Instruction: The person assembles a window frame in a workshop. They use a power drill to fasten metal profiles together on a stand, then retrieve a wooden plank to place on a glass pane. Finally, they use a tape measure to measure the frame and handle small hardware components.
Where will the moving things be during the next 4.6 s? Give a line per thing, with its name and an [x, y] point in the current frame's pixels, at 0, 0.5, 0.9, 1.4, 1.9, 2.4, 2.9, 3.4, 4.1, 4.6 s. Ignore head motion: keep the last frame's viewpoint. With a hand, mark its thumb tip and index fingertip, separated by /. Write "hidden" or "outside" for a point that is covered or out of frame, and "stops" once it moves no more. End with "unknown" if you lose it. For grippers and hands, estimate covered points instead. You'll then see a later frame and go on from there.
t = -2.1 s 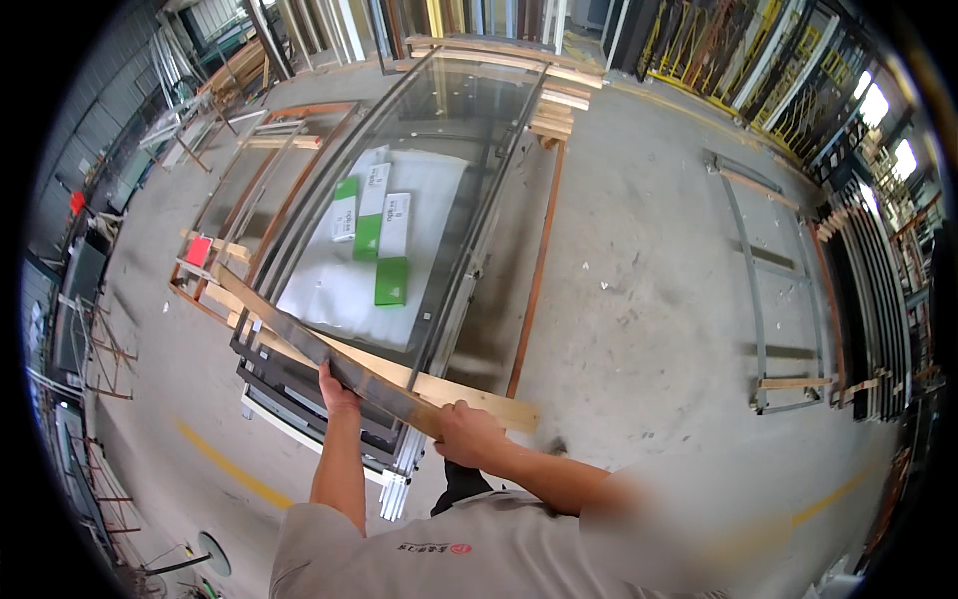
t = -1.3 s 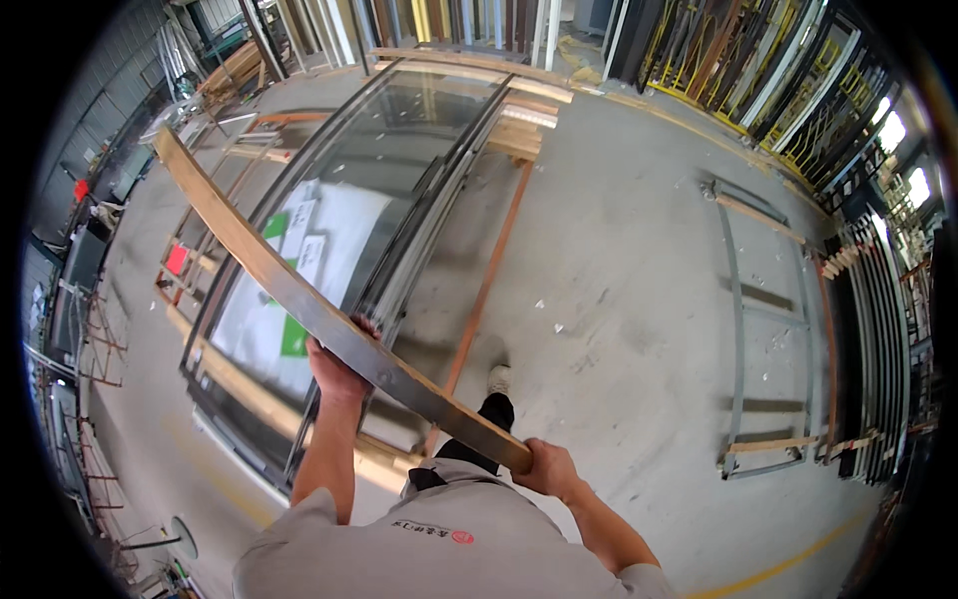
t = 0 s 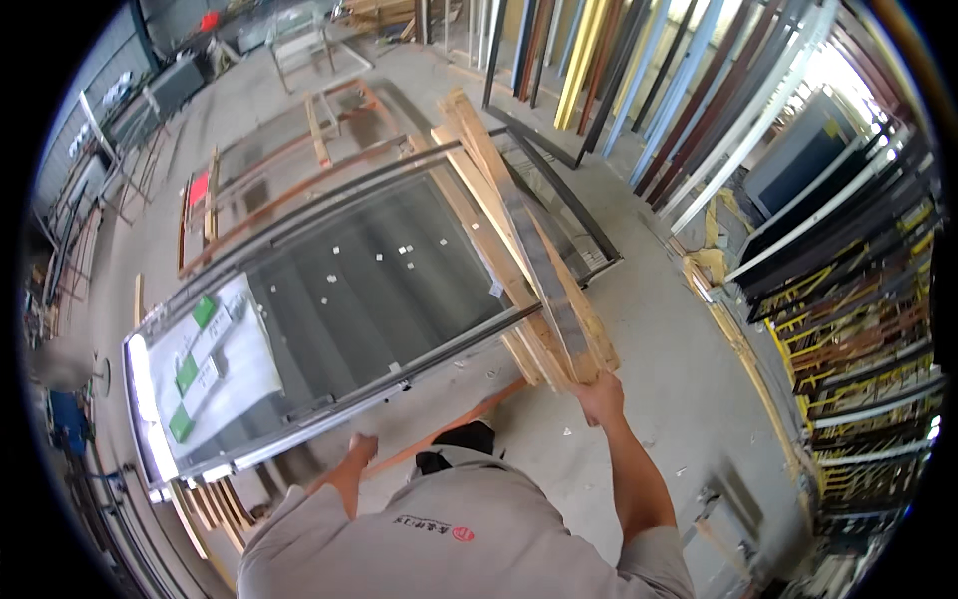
wooden plank with a dark face: [527, 240] [541, 227] [534, 228] [520, 251] [369, 480] outside outside hidden hidden hidden
plain wooden plank: [506, 225] [506, 225] [513, 228] [498, 250] [355, 385] [222, 530] outside hidden hidden hidden
left hand: [378, 448]/[375, 453] [547, 353]/[548, 363] [577, 344]/[578, 344] [559, 350]/[549, 356] [431, 588]/[400, 574] outside outside unknown
right hand: [576, 380]/[589, 378] [583, 344]/[595, 329] [572, 351]/[571, 338] [512, 228]/[498, 245] [366, 454]/[350, 460] [155, 540]/[158, 538] unknown

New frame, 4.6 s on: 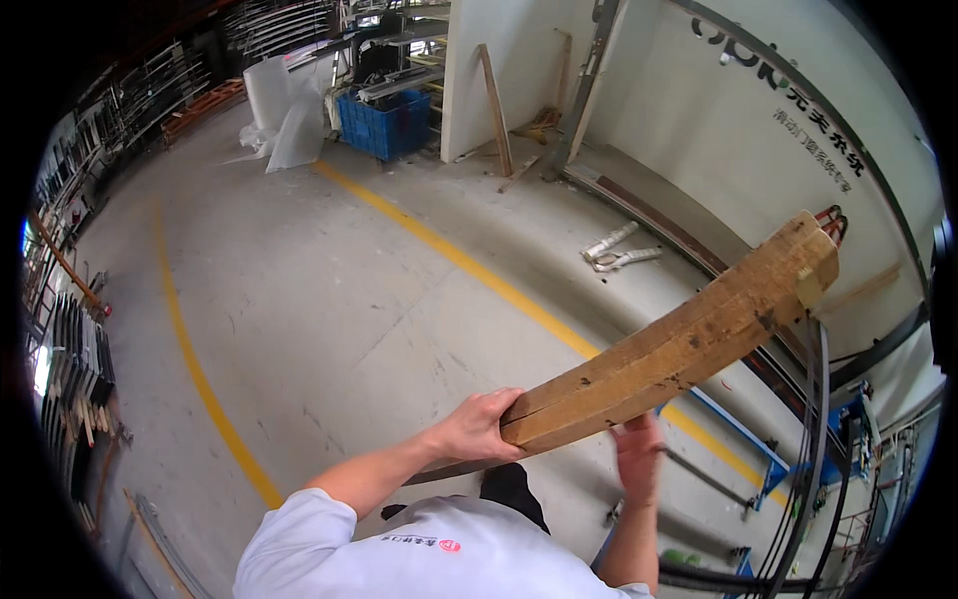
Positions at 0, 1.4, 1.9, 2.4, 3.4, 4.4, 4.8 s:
wooden plank with a dark face: [659, 377] [507, 53] [487, 77] [489, 89] hidden hidden hidden
plain wooden plank: [647, 350] [511, 51] [484, 58] [481, 89] hidden hidden hidden
left hand: [523, 450]/[527, 402] [427, 163]/[421, 168] [468, 187]/[469, 193] [500, 183]/[503, 187] [520, 291]/[522, 297] outside outside
right hand: [655, 448]/[635, 397] [503, 41]/[511, 37] [478, 66]/[489, 60] [480, 91]/[483, 92] [412, 260]/[411, 254] [395, 517]/[397, 517] outside

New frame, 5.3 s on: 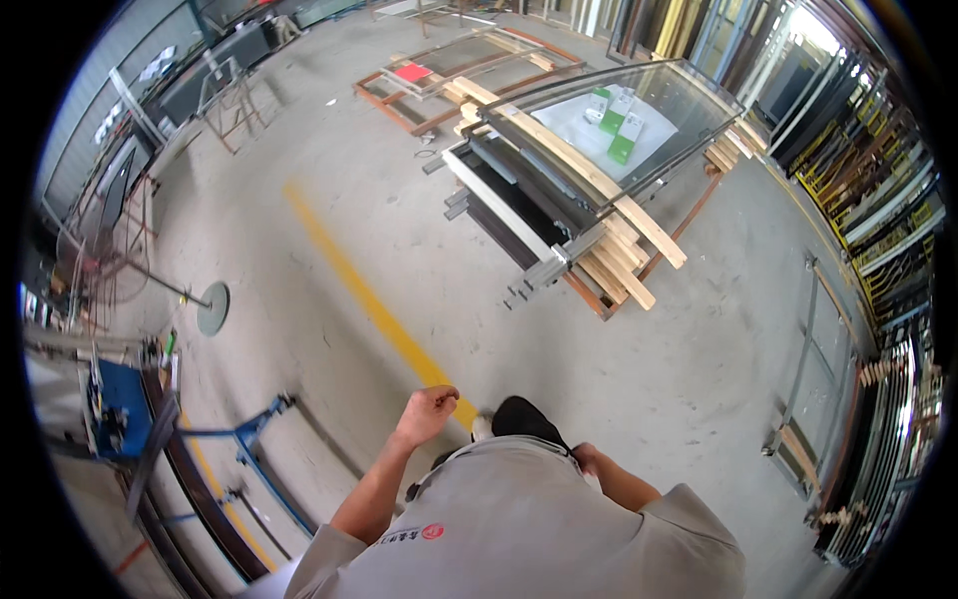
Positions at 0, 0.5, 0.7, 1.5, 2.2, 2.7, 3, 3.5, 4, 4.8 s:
dark-framed glass panel: [629, 117] [629, 117] [629, 117] [629, 117] [629, 117] [608, 118] [606, 115] [600, 100] [598, 99] [600, 120]
small clear plastic hardware bag: hidden hidden hidden [589, 120] [589, 120] [589, 120] [589, 120] [590, 121] [550, 106] [496, 83]
left hand: [452, 400]/[454, 396] [384, 230]/[387, 235] [379, 179]/[382, 187] [453, 88]/[453, 94] [520, 101]/[518, 108] [528, 101]/[531, 108] [528, 102]/[532, 109] [578, 117]/[586, 114] [544, 104]/[547, 104] [488, 84]/[492, 81]
right hand: [567, 456]/[573, 465] [504, 278]/[506, 283] [493, 195]/[489, 200] [476, 165]/[471, 166] [497, 162]/[485, 179] [520, 152]/[513, 149] [518, 151]/[510, 152] [521, 130]/[513, 123] [518, 133]/[510, 131] [515, 144]/[508, 147]

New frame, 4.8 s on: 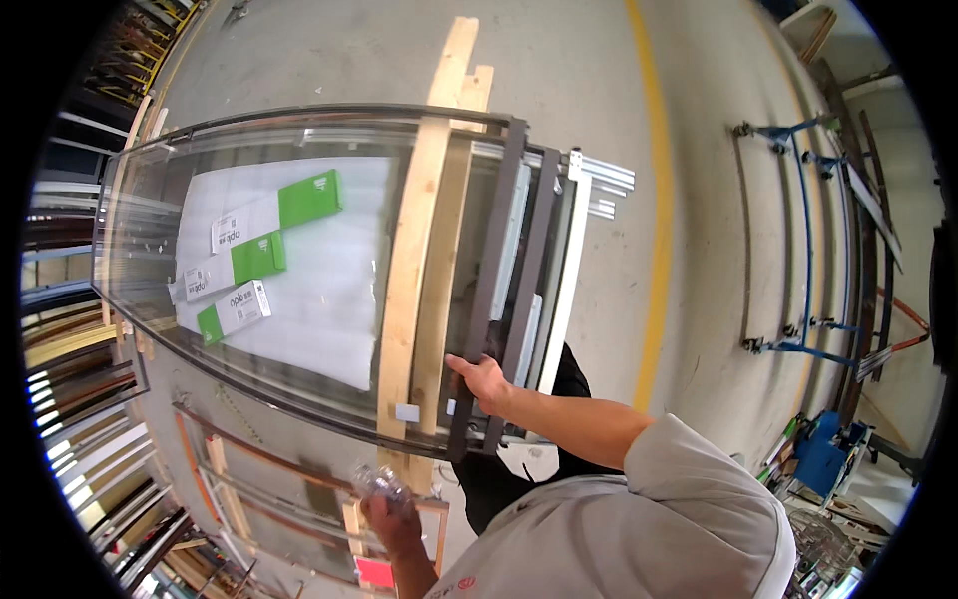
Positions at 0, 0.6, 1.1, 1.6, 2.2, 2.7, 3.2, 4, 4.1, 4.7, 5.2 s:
small clear plastic hardware bag: [382, 485] [641, 451] [726, 534] [788, 545] [817, 525] [866, 477] [875, 457] [867, 471] [868, 469] [866, 470] [861, 480]
left hand: [401, 494]/[389, 493] [633, 465]/[636, 459] [726, 543]/[718, 543] [796, 544]/[790, 545] [826, 521]/[821, 522] [875, 470]/[871, 474] [881, 454]/[877, 459] [868, 471]/[869, 470] [867, 472]/[868, 472] [869, 469]/[868, 470] [863, 479]/[862, 480]
right hand: [451, 359]/[456, 368] [664, 459]/[651, 456] [747, 545]/[740, 539] [799, 549]/[798, 546] [824, 527]/[823, 524] [873, 476]/[870, 477] [877, 463]/[875, 462] [870, 477]/[869, 475] [871, 474]/[869, 472] [867, 474]/[865, 473] [864, 484]/[862, 483]

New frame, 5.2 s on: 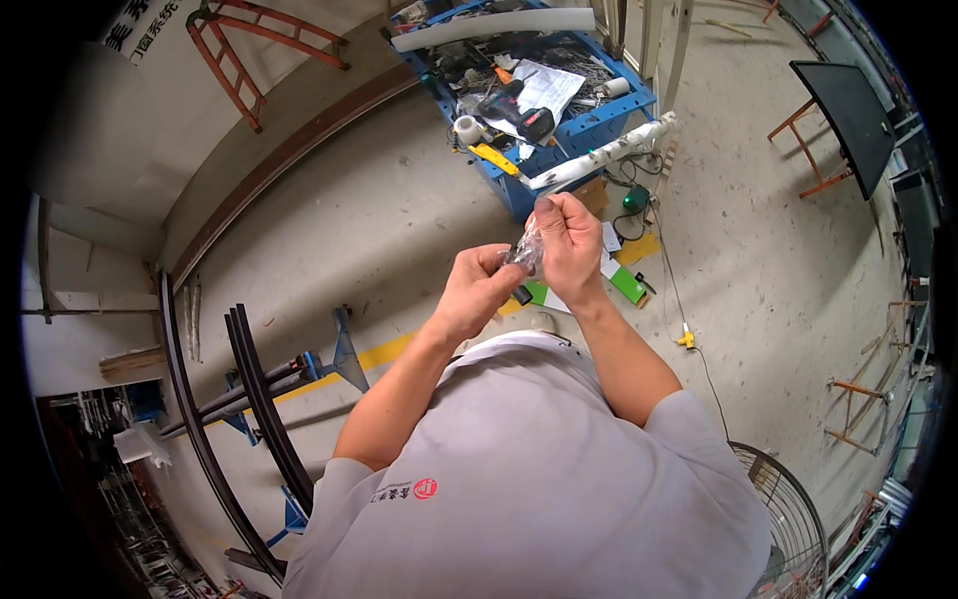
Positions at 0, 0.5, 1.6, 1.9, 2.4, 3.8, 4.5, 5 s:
small clear plastic hardware bag: [528, 246] [546, 237] [529, 223] [515, 223] [486, 233] hidden hidden hidden
small metal hardware pieces: [512, 256] [522, 237] [498, 221] [478, 217] [432, 203] hidden hidden hidden
cordless power drill: [513, 111] [513, 111] [513, 111] [513, 111] [513, 111] [513, 111] [512, 108] [461, 158]
printed paper sheet: [545, 90] [545, 90] [545, 90] [545, 90] [545, 90] [545, 90] [545, 90] [537, 115]
left hand: [520, 273]/[526, 277] [542, 244]/[544, 257] [512, 227]/[525, 235] [498, 223]/[511, 228] [452, 195]/[469, 204] [387, 135]/[383, 147] [402, 94]/[407, 107] [559, 87]/[566, 84]
right hand: [536, 201]/[536, 227] [561, 207]/[569, 218] [544, 203]/[551, 214] [528, 212]/[540, 228] [510, 249]/[508, 242] [514, 129]/[523, 120] [520, 128]/[525, 125] [432, 164]/[448, 171]

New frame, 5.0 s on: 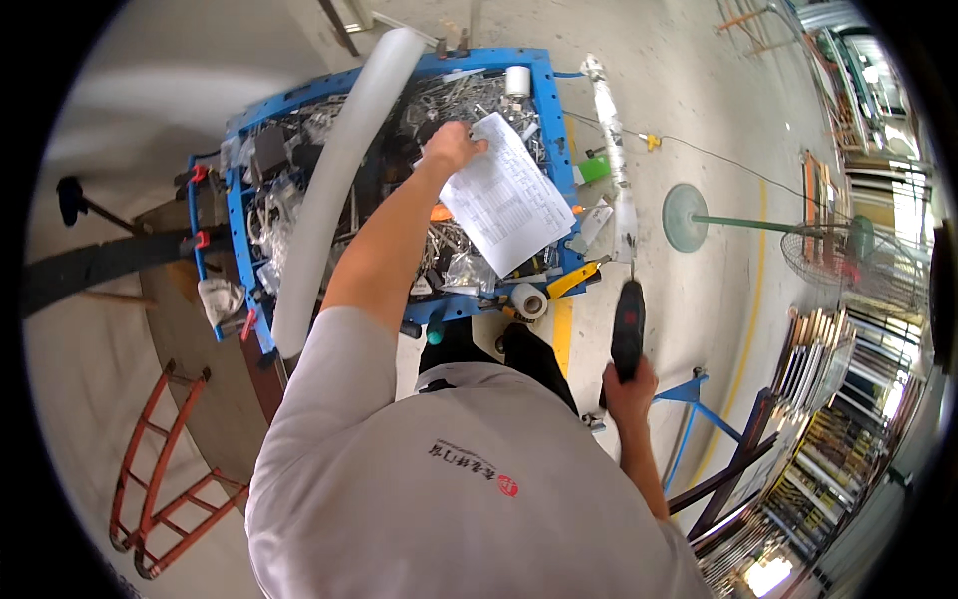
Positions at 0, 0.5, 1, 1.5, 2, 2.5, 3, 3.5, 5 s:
small metal hardware pieces: hidden hidden hidden [394, 108] hidden hidden hidden [748, 384] hidden
cordless power drill: [627, 337] [596, 376] [614, 302] [485, 132] [491, 129] [491, 129] [491, 129] hidden hidden
printed paper sheet: [501, 195] [502, 142] [439, 86] [461, 107] [477, 98] [477, 98] [477, 98] hidden hidden
blue and grey tape measure: hidden hidden [490, 184] [490, 184] [581, 252] [666, 327] [726, 389] [750, 411] [833, 392]
left hand: [481, 147]/[465, 133] [452, 83]/[446, 84] [382, 116]/[381, 120] [399, 110]/[387, 109] [416, 242]/[426, 254] [427, 244]/[446, 272] [696, 370]/[690, 372] [746, 390]/[742, 390] [830, 395]/[825, 397]
right hand: [611, 366]/[623, 351] [585, 407]/[601, 394] [605, 336]/[621, 317] [518, 156]/[521, 143] [490, 179]/[490, 165] [482, 204]/[507, 170] [714, 394]/[727, 370] [749, 409]/[747, 398] [833, 396]/[829, 387]

